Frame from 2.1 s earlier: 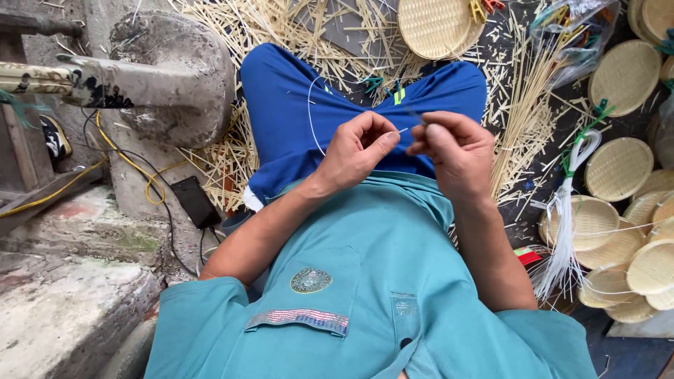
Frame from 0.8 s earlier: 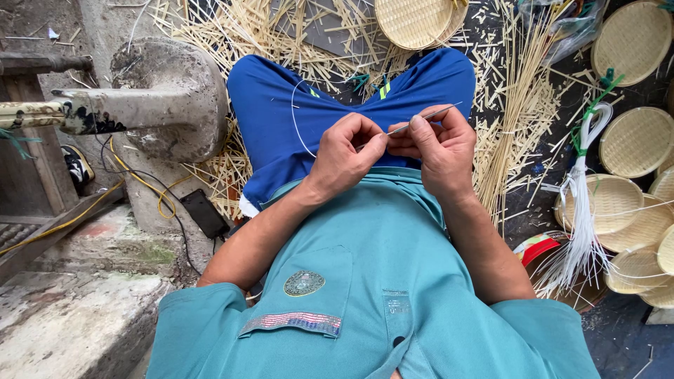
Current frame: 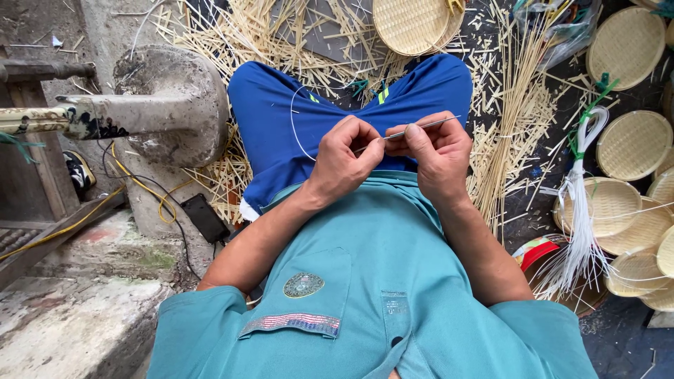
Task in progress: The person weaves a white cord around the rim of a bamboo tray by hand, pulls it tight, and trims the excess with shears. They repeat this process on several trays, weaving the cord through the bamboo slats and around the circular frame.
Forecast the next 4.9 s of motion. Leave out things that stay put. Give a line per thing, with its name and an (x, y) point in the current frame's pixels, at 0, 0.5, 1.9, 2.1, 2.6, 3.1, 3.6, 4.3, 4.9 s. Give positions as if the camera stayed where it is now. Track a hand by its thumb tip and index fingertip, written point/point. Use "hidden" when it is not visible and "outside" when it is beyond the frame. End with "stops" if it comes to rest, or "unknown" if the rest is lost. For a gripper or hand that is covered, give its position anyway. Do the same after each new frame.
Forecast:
round bamboo tray with yellow clip: (411, 19) (411, 19) (411, 19) (411, 19) (411, 19) outside (384, 146) (374, 155) (373, 158)
white cord: (293, 122) (295, 121) (288, 122) (290, 123) (307, 88) (317, 89) (321, 138) (312, 156) (314, 144)
metal needle: (421, 126) (421, 127) (419, 123) (421, 123) (294, 104) (286, 111) hidden hidden hidden
left hand: (379, 141)/(375, 144) (380, 142)/(374, 143) (385, 140)/(386, 138) (385, 141)/(386, 140) (299, 106)/(295, 89) (295, 111)/(299, 107) (346, 81)/(354, 94) (363, 102)/(364, 101) (365, 98)/(361, 101)
right hand: (414, 126)/(416, 125) (413, 127)/(415, 125) (413, 125)/(410, 124) (412, 128)/(409, 127) (403, 42)/(393, 53) (423, 31)/(419, 32) (433, 129)/(428, 124) (384, 99)/(382, 97) (388, 99)/(390, 101)

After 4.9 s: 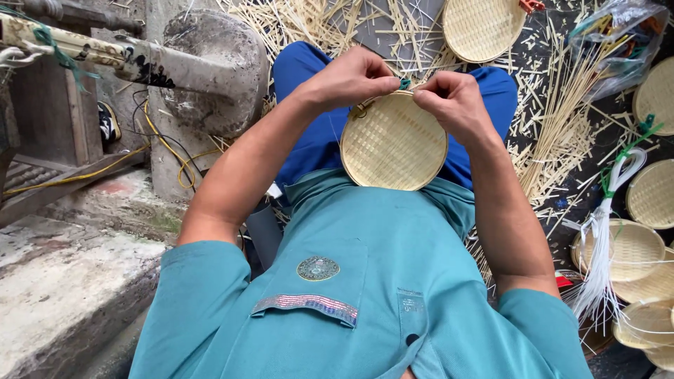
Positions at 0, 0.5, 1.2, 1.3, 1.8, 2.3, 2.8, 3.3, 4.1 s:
white cord: (333, 126) hidden hidden hidden (333, 127) (370, 105) (410, 81) (374, 51) (425, 31)
left hand: (393, 88)/(388, 92) (369, 106)/(381, 98) (393, 93)/(391, 91) (395, 92)/(393, 90) (401, 100)/(402, 98) (392, 93)/(393, 90) (399, 91)/(405, 87) (389, 93)/(389, 94) (389, 99)/(388, 100)
right hand: (416, 94)/(417, 97) (420, 90)/(422, 93) (408, 88)/(412, 95) (407, 88)/(413, 95) (407, 83)/(400, 81) (448, 59)/(450, 60) (424, 92)/(422, 87) (440, 99)/(439, 94) (415, 41)/(417, 46)

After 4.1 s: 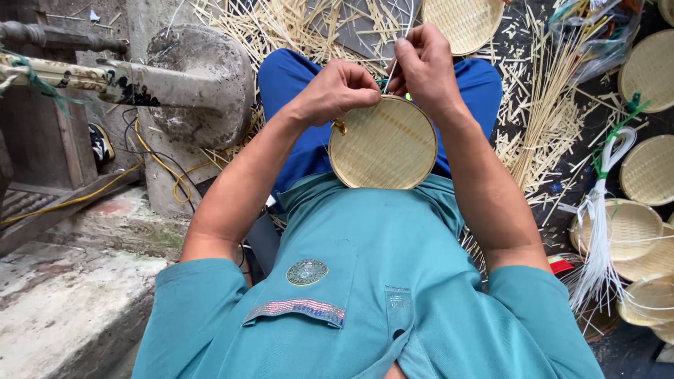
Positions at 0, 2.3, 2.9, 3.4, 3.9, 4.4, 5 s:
round bamboo tray with yellow clip: (382, 143) (350, 72) (409, 147) (409, 150) (393, 135) (386, 129) (374, 95)
white cord: (406, 29) hidden (478, 130) (474, 136) (440, 124) (430, 121) (405, 131)
metal needle: (391, 76) hidden (436, 110) (428, 118) (403, 132) (392, 135) hidden
left hand: (376, 99)/(376, 101) (310, 30)/(304, 21) (411, 127)/(420, 110) (412, 130)/(422, 112) (391, 108)/(399, 86) (368, 92)/(366, 72) (342, 55)/(338, 37)

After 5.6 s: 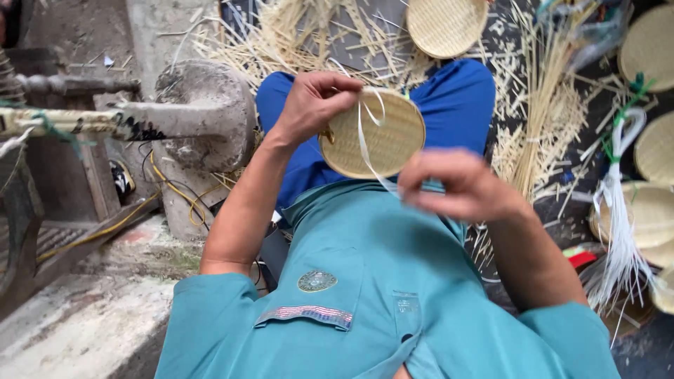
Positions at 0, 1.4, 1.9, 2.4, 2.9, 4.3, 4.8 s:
round bamboo tray with yellow clip: (373, 134) (391, 151) (386, 139) (388, 156) (388, 156) (344, 145) (356, 146)
white cord: (365, 153) (434, 108) (409, 99) (392, 135) (392, 134) (369, 99) (378, 91)
thin bamboo strip: hidden hidden hidden hidden hidden (608, 86) (633, 75)
left hand: (352, 96)/(358, 84) (381, 114)/(382, 104) (375, 107)/(373, 99) (391, 125)/(391, 118) (391, 126)/(392, 119) (318, 99)/(317, 98) (331, 95)/(331, 92)
right hand: (408, 188)/(405, 182) outside (533, 212)/(528, 203) (407, 120)/(403, 117) (413, 131)/(403, 124) (542, 101)/(548, 102) (590, 48)/(585, 55)

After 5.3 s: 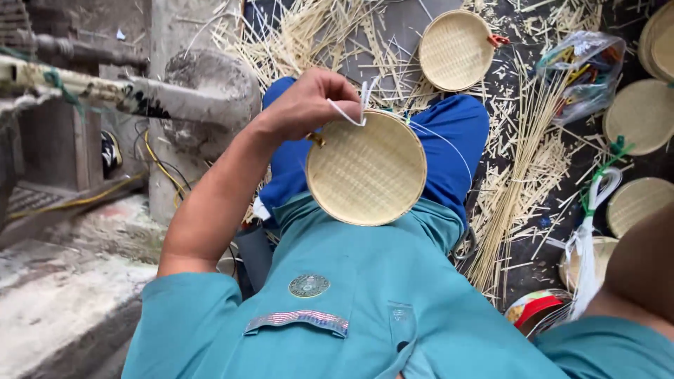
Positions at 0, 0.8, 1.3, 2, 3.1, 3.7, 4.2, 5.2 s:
round bamboo tray with yellow clip: (366, 167) (366, 171) (366, 177) (373, 173) (382, 180) (380, 176) (368, 171) (365, 164)
white cord: (361, 116) (378, 126) (391, 132) (398, 132) (382, 142) (379, 137) (388, 151) (379, 170)
thin bamboo strip: (563, 132) (454, 98) (510, 78) (526, 69) (515, 173) (528, 170) (540, 167) (495, 152)
left hand: (359, 111)/(357, 111) (373, 110)/(369, 117) (394, 106)/(366, 129) (385, 125)/(393, 117) (382, 129)/(381, 127) (383, 125)/(374, 124) (371, 120)/(368, 121) (361, 125)/(362, 122)

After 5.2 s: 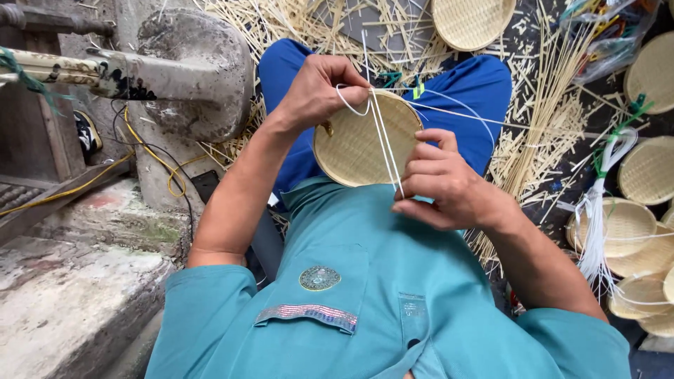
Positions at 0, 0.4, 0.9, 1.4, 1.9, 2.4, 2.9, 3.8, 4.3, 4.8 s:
white cord: (385, 147) (383, 123) (423, 163) (408, 176) (391, 167) (411, 176) (376, 111) (367, 127) (362, 145) (353, 155)
thin bamboo strip: (516, 126) (509, 151) (540, 172) (523, 149) (524, 150) (518, 165) (520, 156) (524, 143) (513, 116) (509, 127)
left hand: (364, 95)/(365, 91) (372, 101)/(373, 96) (377, 102)/(377, 99) (379, 105)/(382, 100) (381, 103)/(383, 92) (377, 97)/(377, 94) (380, 101)/(380, 98) (373, 97)/(379, 92) (372, 97)/(377, 91) (369, 94)/(374, 88)
right hand: (391, 204)/(399, 194) (389, 142)/(380, 136) (412, 149)/(400, 135) (394, 107)/(396, 100) (391, 105)/(394, 99) (389, 118)/(387, 103) (385, 92)/(391, 89) (374, 130)/(383, 131) (361, 182)/(368, 168) (358, 208)/(353, 193)

